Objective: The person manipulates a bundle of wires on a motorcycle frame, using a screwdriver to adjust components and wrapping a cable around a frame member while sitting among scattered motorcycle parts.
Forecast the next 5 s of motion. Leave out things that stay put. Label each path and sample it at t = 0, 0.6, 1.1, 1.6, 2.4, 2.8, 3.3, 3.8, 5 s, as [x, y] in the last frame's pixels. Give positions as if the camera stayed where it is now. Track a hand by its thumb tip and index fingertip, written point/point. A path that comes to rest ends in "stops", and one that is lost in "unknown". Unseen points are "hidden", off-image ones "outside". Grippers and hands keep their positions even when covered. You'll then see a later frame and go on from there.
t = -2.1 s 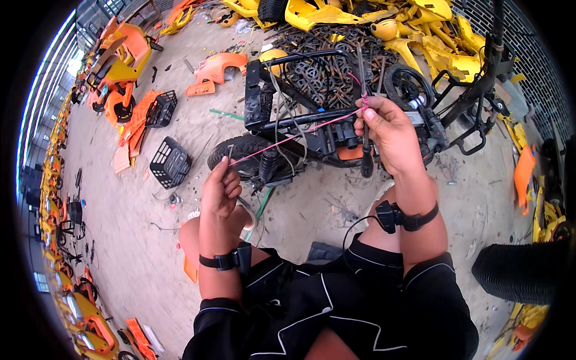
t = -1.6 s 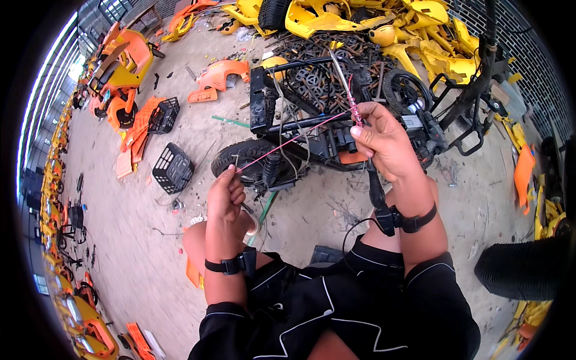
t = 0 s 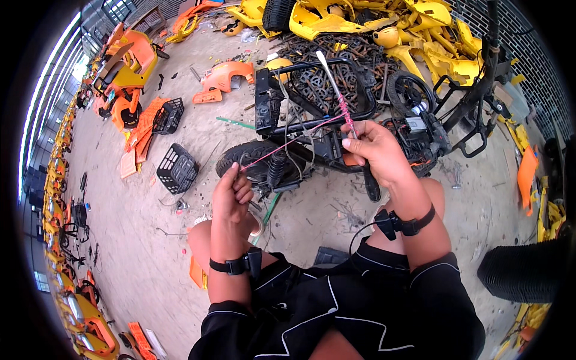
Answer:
long screwdriver with black handle: [350, 124] [349, 115] [344, 117] [347, 121] [323, 125] [307, 129] [303, 134] [294, 152] [291, 163]
thin pink wire: [324, 124] [333, 116] [334, 120] [339, 107] [314, 110] [298, 118] [294, 124] [285, 144] [283, 158]
gray cable sheath piece: [240, 163] [260, 164] [262, 164] [273, 168] [272, 163] [248, 165] [240, 164] hidden hidden
left hand: [235, 164]/[242, 171] [252, 168]/[260, 175] [254, 167]/[262, 174] [265, 167]/[273, 174] [268, 169]/[275, 175] [251, 167]/[258, 173] [242, 165]/[250, 168] [242, 163]/[249, 167] [256, 164]/[260, 172]
right hand: [346, 141]/[346, 132] [345, 141]/[346, 129] [349, 138]/[343, 132] [345, 143]/[343, 138] [330, 148]/[332, 142] [322, 147]/[316, 151] [312, 155]/[312, 155] [307, 175]/[308, 172] [309, 177]/[305, 175]

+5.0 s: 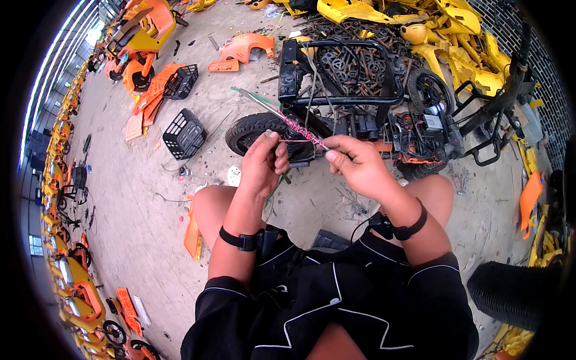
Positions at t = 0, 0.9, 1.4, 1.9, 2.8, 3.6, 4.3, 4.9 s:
long screwdriver with black handle: [311, 137] [308, 149] [304, 151] [309, 156] [317, 158] [305, 181] [295, 199] [312, 226]
thin pink wire: [302, 131] [296, 144] [299, 150] [305, 156] [315, 156] [297, 178] [287, 193] [302, 208]
gray cable sheath piece: hidden hidden hidden hidden hidden [293, 163] [270, 167] [248, 170]
left hand: [273, 134]/[275, 143] [275, 136]/[279, 142] [277, 138]/[282, 144] [289, 142]/[295, 151] [284, 137]/[294, 137] [279, 132]/[288, 135] [250, 128]/[254, 132] [222, 132]/[223, 134]
right hand: [328, 154]/[323, 152] [325, 161]/[325, 155] [326, 158]/[324, 155] [316, 164]/[313, 155] [305, 162]/[308, 146] [291, 191]/[302, 188] [284, 199]/[298, 199] [302, 219]/[319, 221]

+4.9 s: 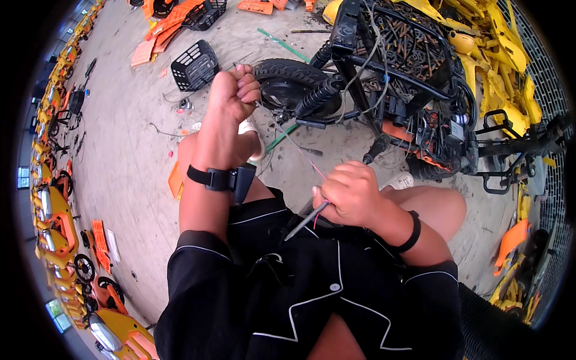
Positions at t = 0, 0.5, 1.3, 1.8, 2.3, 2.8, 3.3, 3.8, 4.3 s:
long screwdriver with black handle: [328, 200] [345, 219] [380, 162] [396, 131] [397, 120] [436, 108] [469, 120] [461, 118] [439, 119]
thin pink wire: [320, 175] [335, 193] [377, 153] [398, 133] [399, 123] [419, 121] [437, 119] [447, 115] [424, 121]
gray cable sheath piece: [265, 115] [235, 83] [122, 98] [168, 56] [142, 46] [186, 4] outside outside hidden
left hand: [246, 66]/[247, 68] [229, 53]/[230, 54] [121, 78]/[126, 70] [153, 38]/[161, 39] [121, 42]/[129, 42] outside/[149, 2] outside outside [359, 19]/[368, 11]
right hand: [319, 189]/[338, 196] [334, 212]/[352, 217] [362, 200]/[377, 204] [383, 126]/[392, 143] [382, 113]/[387, 131] [425, 97]/[421, 113] [456, 108]/[452, 124] [453, 106]/[447, 125] [439, 108]/[432, 132]

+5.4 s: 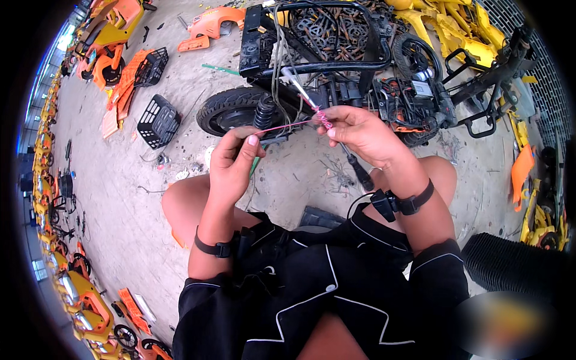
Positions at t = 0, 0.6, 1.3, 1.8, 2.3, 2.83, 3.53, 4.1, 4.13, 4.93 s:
long screwdriver with black handle: [328, 125] [311, 134] [317, 126] [254, 114] [271, 100] [278, 125] [390, 87] [428, 75] [426, 73] [295, 108]
thin pink wire: [317, 118] [291, 135] [278, 129] [182, 133] [187, 117] [222, 131] [229, 116] [138, 199] [138, 200] [217, 124]
left hand: [255, 139]/[259, 135] [200, 135]/[200, 131] [169, 176]/[168, 172] [89, 186]/[91, 180] [56, 182]/[58, 176] [59, 202]/[60, 199] [48, 230]/[50, 230] [47, 196]/[48, 197] [45, 196]/[47, 197] [142, 119]/[154, 100]
right hand: [328, 133]/[317, 123] [333, 141]/[340, 134] [334, 137]/[331, 132] [263, 122]/[269, 119] [284, 108]/[282, 106] [312, 127]/[307, 121] [402, 92]/[400, 83] [421, 87]/[420, 82] [419, 86]/[417, 80] [265, 149]/[241, 140]

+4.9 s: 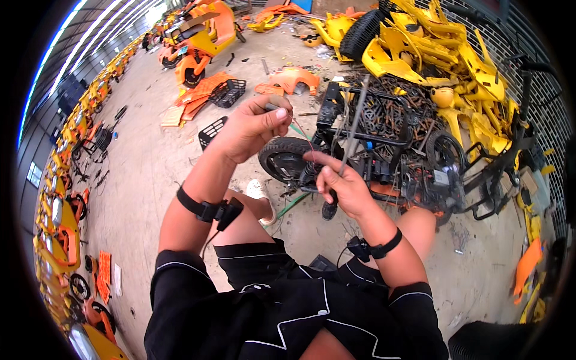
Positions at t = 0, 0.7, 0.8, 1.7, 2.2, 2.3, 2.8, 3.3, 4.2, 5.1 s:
long screwdriver with black handle: [347, 151] [347, 169] [343, 171] [350, 182] [351, 184] [351, 183] [455, 178] [542, 276] [462, 314] [434, 337]
thin pink wire: [308, 139] [264, 154] [238, 154] [213, 166] [216, 168] [214, 168] [328, 216] [506, 232] hidden [427, 305]
left hand: [281, 112]/[286, 109] [121, 98]/[122, 93] [100, 104]/[100, 97] [48, 121]/[52, 119] [45, 127]/[49, 124] [40, 121]/[43, 118] [173, 94]/[185, 87] [523, 196]/[532, 181] [443, 334]/[457, 338] outside
right hand: [324, 167]/[309, 160] [338, 187]/[337, 190] [336, 189]/[336, 191] [344, 199]/[344, 199] [352, 198]/[354, 198] [353, 198]/[355, 198] [439, 195]/[440, 198] [544, 253]/[534, 258] [452, 311]/[452, 309] [431, 326]/[428, 332]

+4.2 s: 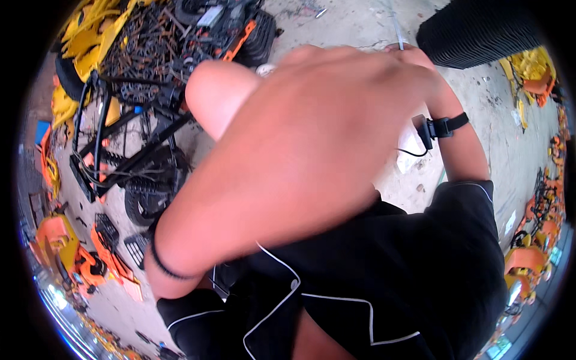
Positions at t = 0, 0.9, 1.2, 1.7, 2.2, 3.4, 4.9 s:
long screwdriver with black handle: [400, 43] [414, 83] [417, 93] [403, 26] hidden [150, 56] hidden
left hand: [399, 126]/[433, 100] [453, 290]/[494, 273] [423, 292]/[482, 263] [124, 189]/[123, 173] [65, 252]/[60, 234] [105, 232]/[104, 227] [130, 175]/[132, 166]
right hand: [387, 52]/[385, 52] [397, 81]/[403, 86] [402, 93]/[407, 97] [386, 11]/[381, 16] unknown

